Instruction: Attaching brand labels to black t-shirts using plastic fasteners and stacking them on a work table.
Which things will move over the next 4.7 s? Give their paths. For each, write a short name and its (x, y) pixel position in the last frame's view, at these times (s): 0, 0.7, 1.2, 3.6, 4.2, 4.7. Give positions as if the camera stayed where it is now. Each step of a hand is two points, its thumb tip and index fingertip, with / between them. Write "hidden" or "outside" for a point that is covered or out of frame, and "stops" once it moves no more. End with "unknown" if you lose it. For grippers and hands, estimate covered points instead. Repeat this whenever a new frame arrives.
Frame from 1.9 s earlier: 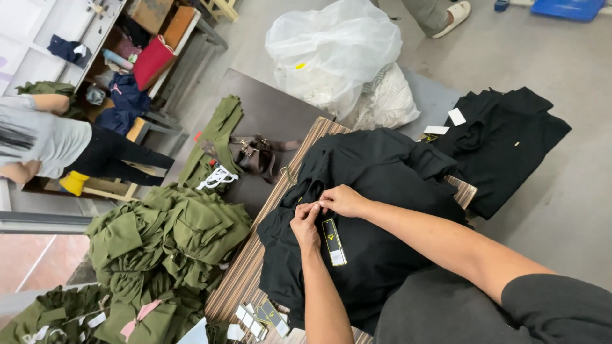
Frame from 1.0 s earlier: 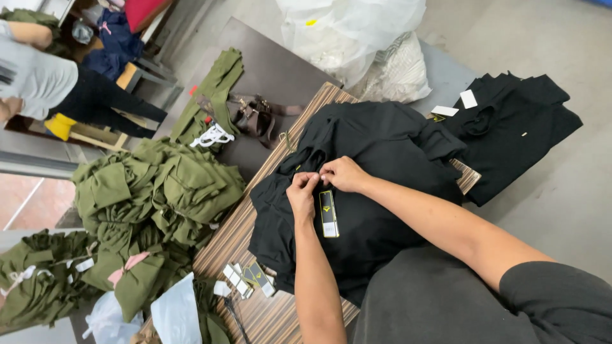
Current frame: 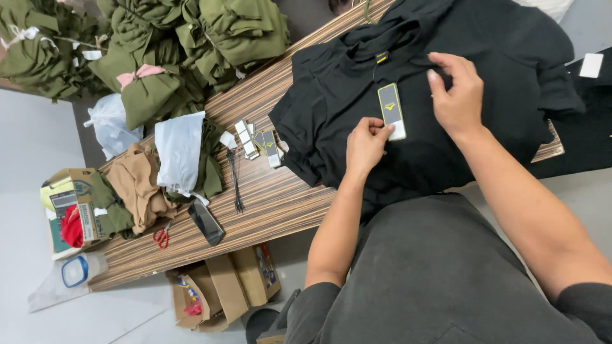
black t-shirt: (426, 115) (426, 115) (428, 124) outside (606, 118) (606, 118)
black and yellow hang tag with fastener: (391, 112) (399, 110) (401, 109) hidden (571, 60) (571, 60)
left hand: (390, 126)/(383, 127) (343, 147)/(336, 148) (318, 175)/(318, 176) (603, 153)/(600, 146) (552, 237)/(545, 234) outside/(574, 247)
right hand: (433, 72)/(431, 56) (503, 126)/(524, 108) (555, 134)/(549, 139) unknown

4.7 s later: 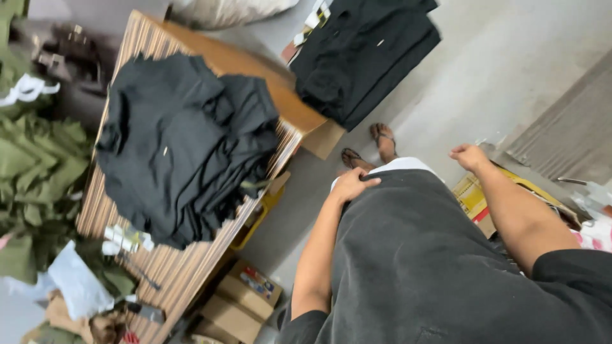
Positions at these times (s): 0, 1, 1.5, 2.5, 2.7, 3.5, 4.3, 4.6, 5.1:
black t-shirt: (182, 148) (182, 148) (183, 156) (202, 164) (202, 166) (209, 164) (204, 165) (201, 167) (200, 175)
left hand: (381, 182)/(368, 179) (185, 215)/(165, 216) (163, 219)/(160, 214) (148, 182)/(126, 177) (148, 187)/(123, 182) (130, 182)/(131, 179) (129, 186)/(119, 188) (155, 200)/(133, 195) (157, 207)/(138, 199)
right hand: (448, 152)/(451, 150) (278, 144)/(276, 138) (220, 119)/(229, 119) (157, 152)/(138, 128) (162, 153)/(147, 127) (143, 127)/(149, 105) (151, 158)/(159, 150) (151, 162)/(147, 153) (152, 166)/(147, 161)

